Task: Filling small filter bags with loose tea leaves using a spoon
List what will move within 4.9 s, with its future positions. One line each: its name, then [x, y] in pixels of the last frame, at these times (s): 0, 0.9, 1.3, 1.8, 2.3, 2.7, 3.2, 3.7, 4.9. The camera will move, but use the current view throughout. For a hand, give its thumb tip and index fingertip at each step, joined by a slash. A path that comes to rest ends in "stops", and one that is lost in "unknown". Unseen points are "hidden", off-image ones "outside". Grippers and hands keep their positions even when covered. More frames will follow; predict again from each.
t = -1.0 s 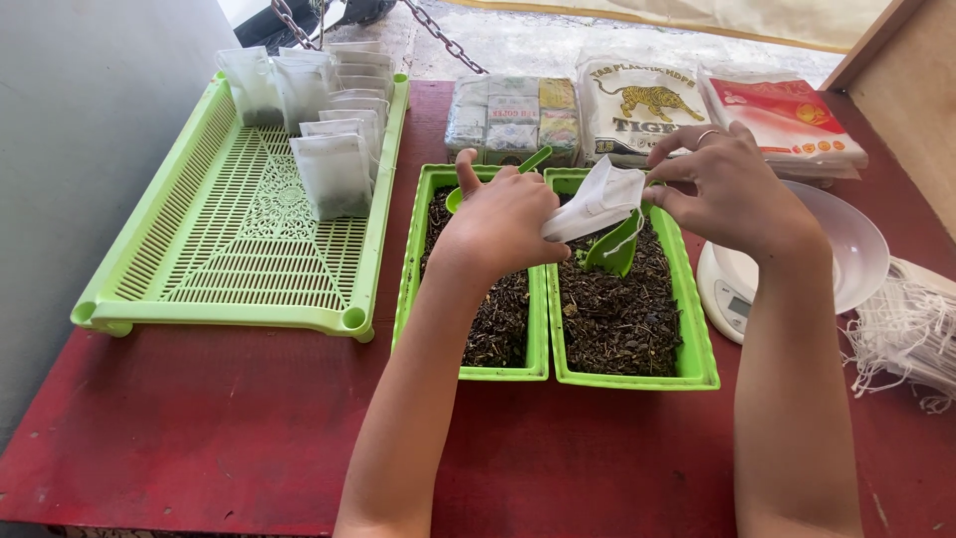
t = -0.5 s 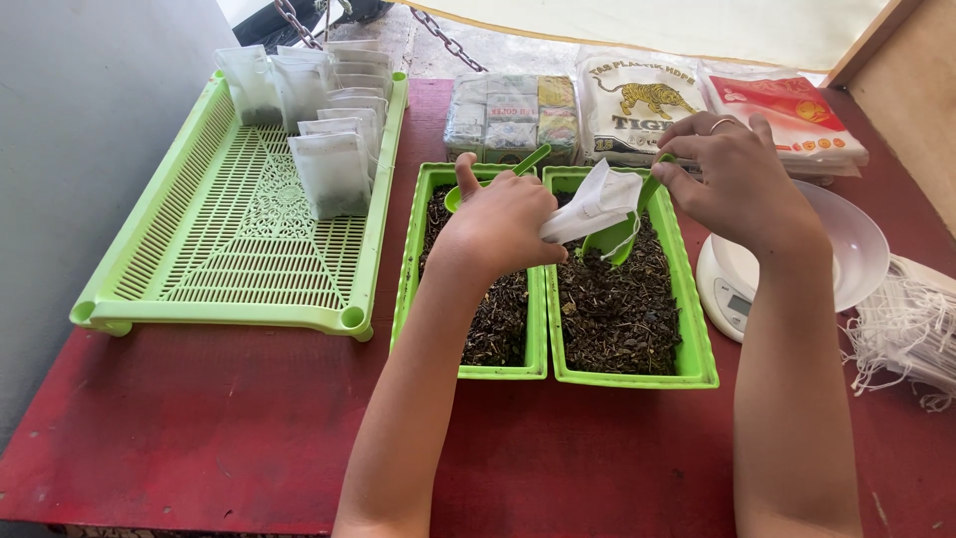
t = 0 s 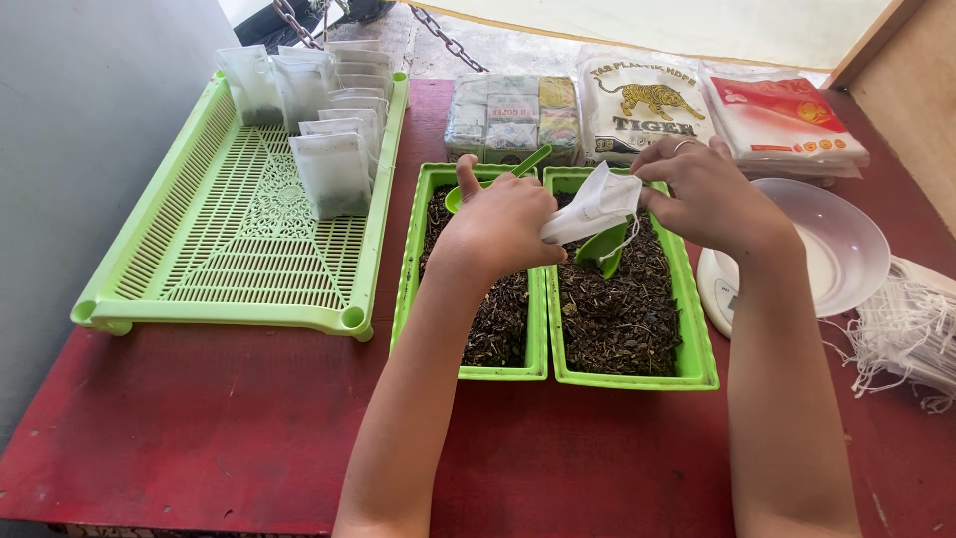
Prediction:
white drawstring filter bag: [595, 205] [592, 212] [565, 212] [562, 223] [582, 229] [582, 223] stops
green plastic soup spoon: [615, 235] [649, 203] [670, 188] [680, 178] [666, 175] [657, 165] [650, 158] [648, 154] [628, 226]
left hand: [565, 260]/[537, 243] [564, 264]/[536, 247] [514, 255]/[510, 238] [491, 242]/[506, 244] [530, 271]/[528, 253] [547, 275]/[529, 257] [553, 276]/[530, 260] [557, 274]/[529, 265] [546, 261]/[518, 260]
right hand: [641, 192]/[633, 192] [686, 153]/[678, 163] [732, 125]/[716, 139] [760, 111]/[741, 134] [742, 112]/[724, 127] [732, 107]/[720, 124] [726, 108]/[714, 118] [724, 108]/[716, 117] [659, 174]/[663, 181]

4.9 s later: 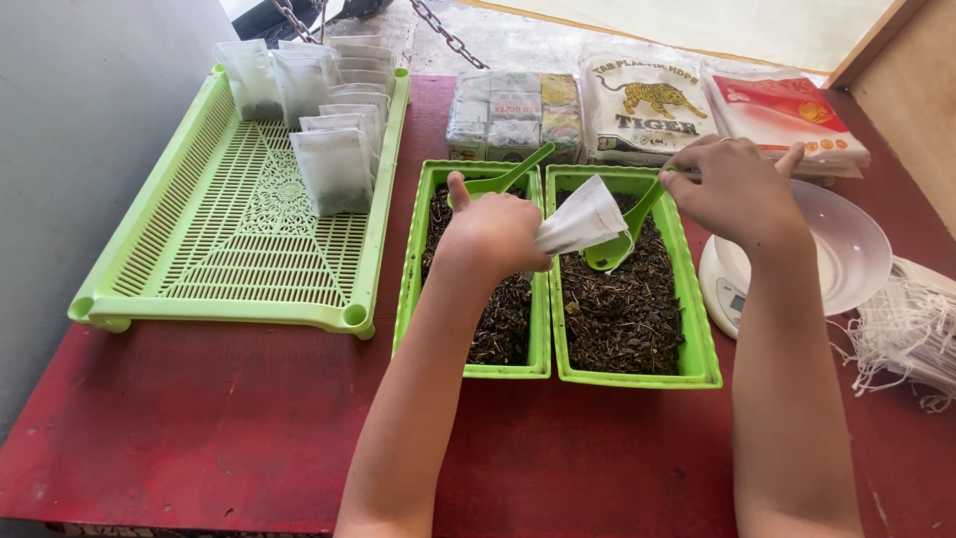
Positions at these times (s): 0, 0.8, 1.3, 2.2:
white drawstring filter bag: [583, 220] [609, 175] [616, 165] [633, 141]
green plastic soup spoon: [630, 224] [623, 257] stops
left hand: [549, 259]/[520, 258] [573, 227]/[553, 214] [602, 234]/[564, 203] [596, 188]/[592, 189]
right hand: [663, 172]/[666, 180] [625, 233]/[618, 211] [653, 146]/[662, 137] [624, 199]/[641, 194]

